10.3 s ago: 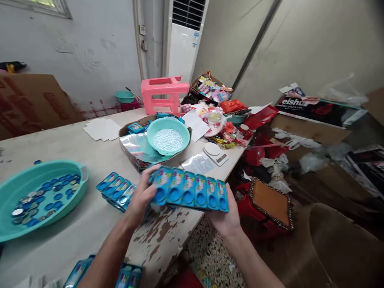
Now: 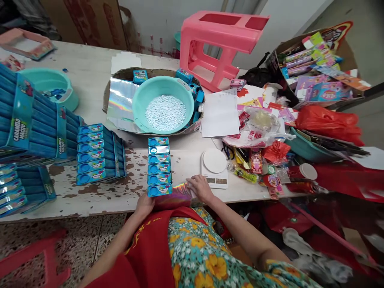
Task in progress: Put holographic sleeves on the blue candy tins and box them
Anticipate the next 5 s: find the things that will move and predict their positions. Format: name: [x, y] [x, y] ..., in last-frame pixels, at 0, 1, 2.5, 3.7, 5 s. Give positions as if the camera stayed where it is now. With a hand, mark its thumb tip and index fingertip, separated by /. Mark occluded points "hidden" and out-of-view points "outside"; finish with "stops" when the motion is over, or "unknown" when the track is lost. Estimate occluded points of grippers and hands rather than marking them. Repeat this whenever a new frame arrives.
holographic sticker sheet: [173, 196] [173, 198] [155, 218] [176, 204] [176, 208]
left hand: [154, 195]/[156, 189] [155, 193]/[157, 191] [142, 194]/[145, 192] [179, 197]/[180, 201] [179, 208]/[183, 196]
right hand: [188, 186]/[186, 180] [191, 192]/[186, 187] [158, 192]/[161, 192] [191, 196]/[188, 194] [190, 197]/[187, 191]

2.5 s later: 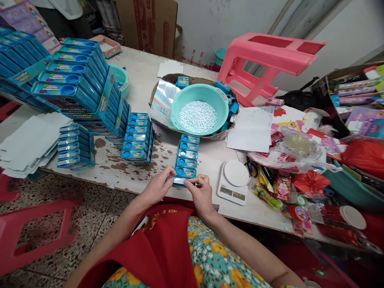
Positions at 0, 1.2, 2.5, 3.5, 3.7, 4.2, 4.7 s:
holographic sticker sheet: [179, 203] [193, 201] [189, 206] [189, 205] [190, 203] stops
left hand: [173, 178]/[175, 178] [197, 195]/[197, 199] [192, 207]/[199, 197] [197, 194]/[198, 193] [200, 193]/[201, 193] [201, 192]/[203, 194] [208, 193]/[212, 188]
right hand: [186, 181]/[187, 183] [209, 198]/[206, 195] [205, 201]/[203, 193] [201, 202]/[205, 190] [203, 203]/[206, 191] [207, 201]/[206, 198] [223, 204]/[224, 208]

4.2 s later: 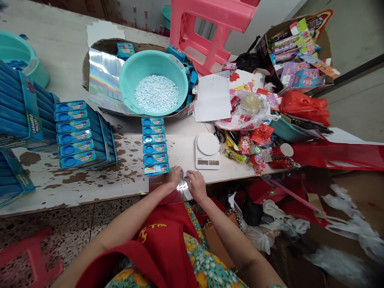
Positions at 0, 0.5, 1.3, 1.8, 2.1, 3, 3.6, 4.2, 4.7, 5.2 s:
holographic strip: hidden [192, 180] [149, 159] [155, 159] stops
holographic strip: hidden hidden hidden hidden hidden [185, 184] [172, 171] [150, 148] [155, 148] [155, 148]
left hand: [180, 173]/[182, 174] [185, 172]/[189, 166] [142, 158]/[142, 157] [140, 174]/[139, 175] [172, 184]/[177, 176] [173, 175]/[175, 174] [170, 174]/[171, 181] [145, 148]/[144, 147] [154, 182]/[155, 181] [175, 177]/[174, 178]
right hand: [186, 179]/[186, 177] [199, 178]/[201, 181] [156, 156]/[157, 159] [178, 155]/[181, 149] [180, 175]/[180, 175] [187, 185]/[185, 185] [178, 169]/[179, 169] [158, 146]/[162, 147] [178, 170]/[179, 165] [182, 182]/[179, 174]

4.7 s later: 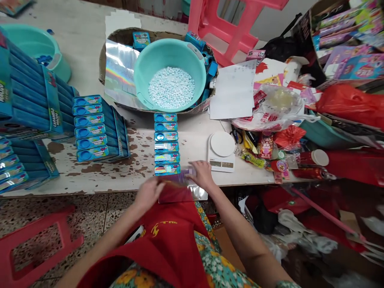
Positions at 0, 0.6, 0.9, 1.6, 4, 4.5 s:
holographic strip: hidden hidden [192, 187] [195, 182] [166, 137] [166, 137]
holographic strip: hidden hidden hidden hidden [191, 183] [177, 175]
left hand: [164, 181]/[165, 180] [185, 177]/[184, 178] [182, 176]/[183, 176] [193, 183]/[194, 188] [176, 176]/[179, 173] [172, 175]/[174, 178]
right hand: [188, 171]/[190, 165] [193, 183]/[189, 174] [193, 188]/[192, 186] [198, 179]/[201, 181] [193, 183]/[193, 185] [183, 173]/[185, 175]

